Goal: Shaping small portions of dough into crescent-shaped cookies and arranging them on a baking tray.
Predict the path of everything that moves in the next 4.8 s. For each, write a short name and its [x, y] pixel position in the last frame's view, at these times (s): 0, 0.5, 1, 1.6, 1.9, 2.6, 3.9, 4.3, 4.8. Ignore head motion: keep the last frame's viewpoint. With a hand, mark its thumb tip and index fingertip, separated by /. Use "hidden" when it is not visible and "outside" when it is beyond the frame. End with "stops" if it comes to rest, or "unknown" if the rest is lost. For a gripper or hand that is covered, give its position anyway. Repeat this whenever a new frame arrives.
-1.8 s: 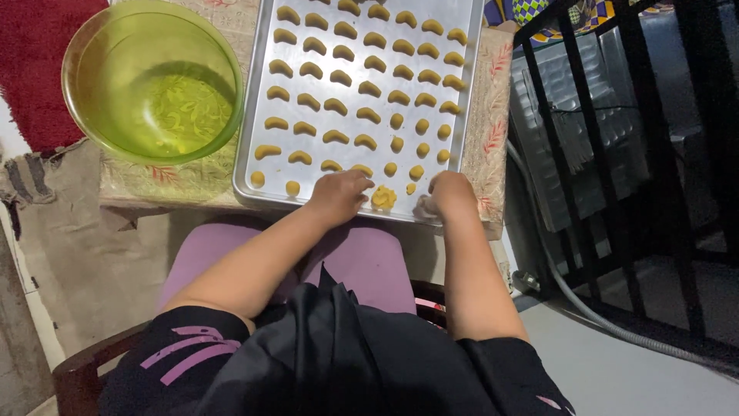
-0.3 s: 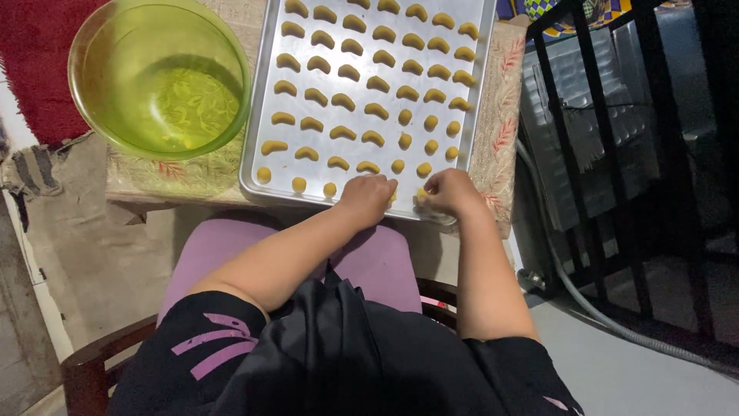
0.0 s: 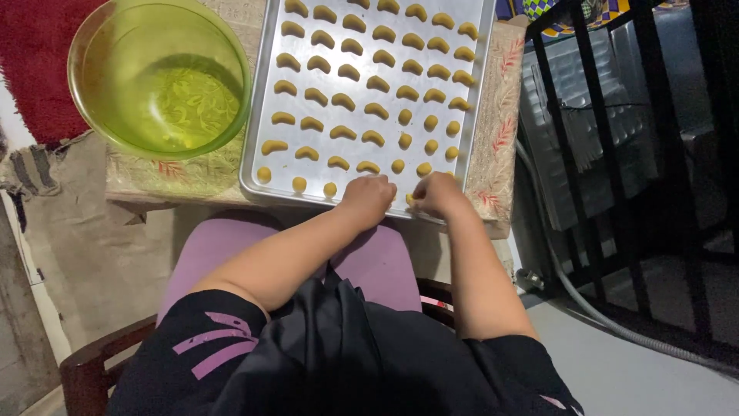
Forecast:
small yellow dough piece: [410, 199] [413, 200] [406, 192] [412, 184] [416, 179] [376, 199] hidden hidden hidden
left hand: [384, 202]/[386, 198] [387, 199]/[388, 194] [407, 192]/[406, 174] [401, 180]/[399, 181] [391, 197]/[402, 190] [374, 145]/[405, 160] [341, 156]/[418, 181] [346, 165]/[418, 190] [331, 176]/[401, 207]
right hand: [416, 206]/[413, 198] [421, 208]/[421, 201] [403, 197]/[400, 187] [398, 187]/[396, 178] [415, 188]/[407, 172] [377, 202]/[375, 196] [370, 209]/[392, 148] [373, 195]/[402, 147] [321, 271]/[354, 195]

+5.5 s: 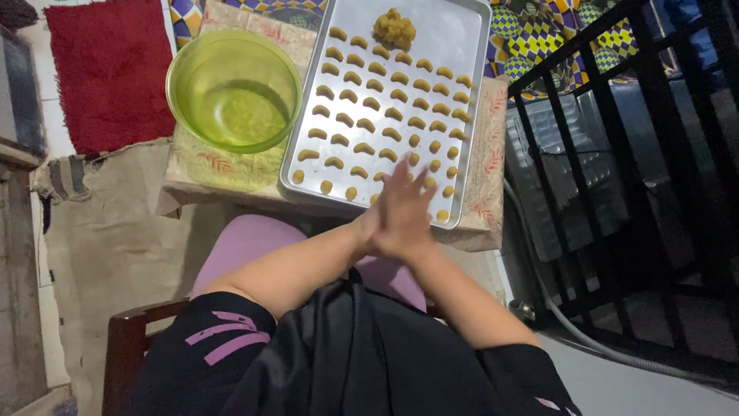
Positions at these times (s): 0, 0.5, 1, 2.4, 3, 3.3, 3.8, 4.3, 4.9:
left hand: [375, 166]/[432, 200] [371, 157]/[401, 179] [352, 148]/[417, 184] [323, 144]/[404, 161] [337, 136]/[403, 161] [339, 146]/[399, 167] [330, 140]/[392, 165] [340, 146]/[411, 177] [346, 139]/[393, 158]
right hand: [359, 226]/[393, 166] [348, 255]/[378, 182] [365, 184]/[406, 137] [373, 199]/[379, 140] [314, 266]/[343, 171] [332, 225]/[355, 155] [326, 224]/[361, 159] [372, 166]/[400, 130] [322, 224]/[350, 149]

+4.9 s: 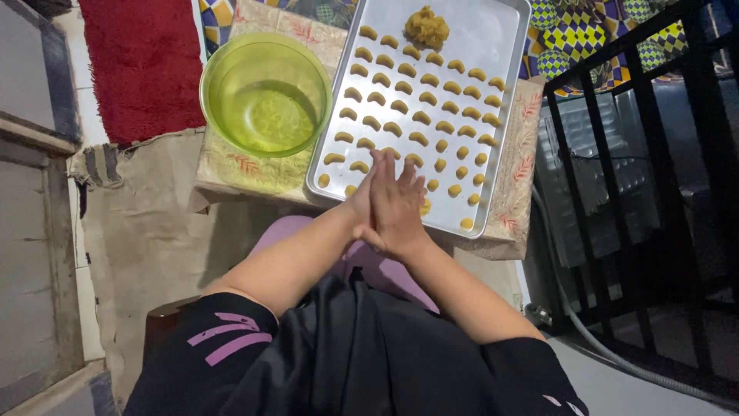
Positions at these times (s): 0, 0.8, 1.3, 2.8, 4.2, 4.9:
left hand: [375, 150]/[422, 172] [369, 143]/[429, 167] [389, 158]/[417, 182] [394, 211]/[394, 203] [367, 146]/[416, 168] [375, 148]/[428, 169]
right hand: [348, 235]/[379, 162] [375, 210]/[397, 156] [411, 209]/[407, 199] [419, 214]/[422, 212] [427, 197]/[427, 192] [375, 231]/[395, 163]

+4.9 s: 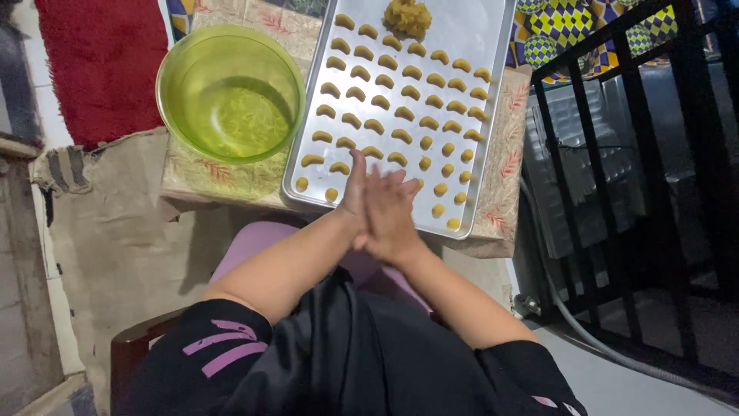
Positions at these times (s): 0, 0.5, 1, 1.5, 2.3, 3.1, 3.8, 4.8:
small yellow dough ball: hidden hidden hidden [388, 206] hidden [397, 215] [416, 214] [416, 214]
left hand: [353, 153]/[410, 173] [370, 157]/[428, 185] [372, 159]/[420, 180] [350, 154]/[425, 178] [363, 163]/[412, 186] [371, 158]/[401, 182] [377, 161]/[381, 168] [369, 164]/[372, 165]
right hand: [356, 242]/[375, 169] [395, 187]/[423, 151] [357, 222]/[387, 172] [417, 195]/[428, 144] [366, 236]/[383, 174] [394, 218]/[399, 204] [436, 210]/[432, 204] [394, 220]/[394, 209]

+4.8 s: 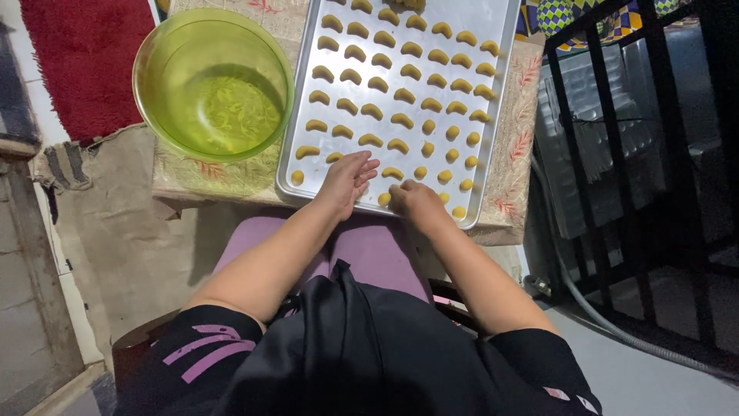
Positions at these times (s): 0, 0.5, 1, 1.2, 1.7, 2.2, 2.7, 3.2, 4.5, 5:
rough scrap of yellow dough: [395, 188] [425, 178] [407, 187] [400, 190] [407, 171] [404, 138] [402, 104] [395, 63] hidden hidden
left hand: [366, 152]/[370, 152] [362, 149]/[364, 147] [356, 145]/[356, 144] [359, 148]/[358, 144] [403, 177]/[405, 151] [390, 158]/[392, 156] [401, 107]/[399, 97] [395, 73]/[393, 55] [382, 110]/[383, 91] [358, 198]/[361, 188]
right hand: [396, 209]/[395, 197] [427, 178]/[423, 172] [403, 196]/[403, 188] [403, 193]/[401, 181] [413, 169]/[413, 159] [390, 166]/[388, 158] [411, 107]/[416, 94] [399, 54]/[402, 49] [426, 83]/[427, 76] [407, 199]/[411, 190]

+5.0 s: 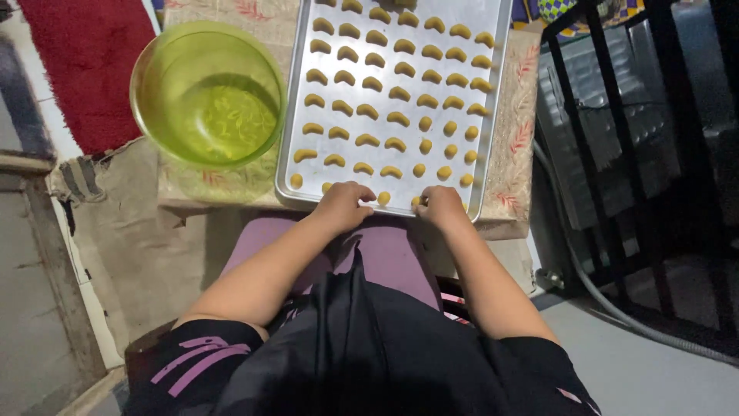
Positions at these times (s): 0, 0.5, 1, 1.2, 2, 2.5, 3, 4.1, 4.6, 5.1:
metal baking tray: [398, 72] [398, 72] [398, 72] [415, 78] [407, 107] [401, 117] stops
small yellow dough ball: [417, 203] [417, 207] [415, 218] [414, 222] [411, 241] [411, 241] [411, 241] [411, 241] hidden hidden
round yellow dough ball: [296, 181] [296, 181] [296, 181] [296, 181] [296, 181] [296, 181] [292, 217] hidden hidden hidden
left hand: [369, 207]/[372, 197] [357, 214]/[361, 210] [347, 203]/[349, 203] [350, 207]/[352, 207] [336, 231]/[341, 232] [319, 186]/[320, 173] [276, 162]/[299, 153] [324, 186]/[405, 201] [353, 180]/[410, 201] [323, 194]/[389, 198]
right hand: [419, 208]/[423, 199] [420, 211]/[423, 201] [421, 219]/[414, 216] [426, 221]/[419, 222] [440, 200]/[439, 193] [394, 220]/[390, 221] [310, 219]/[310, 208] [338, 274]/[354, 202] [348, 230]/[387, 178] [339, 270]/[385, 193]

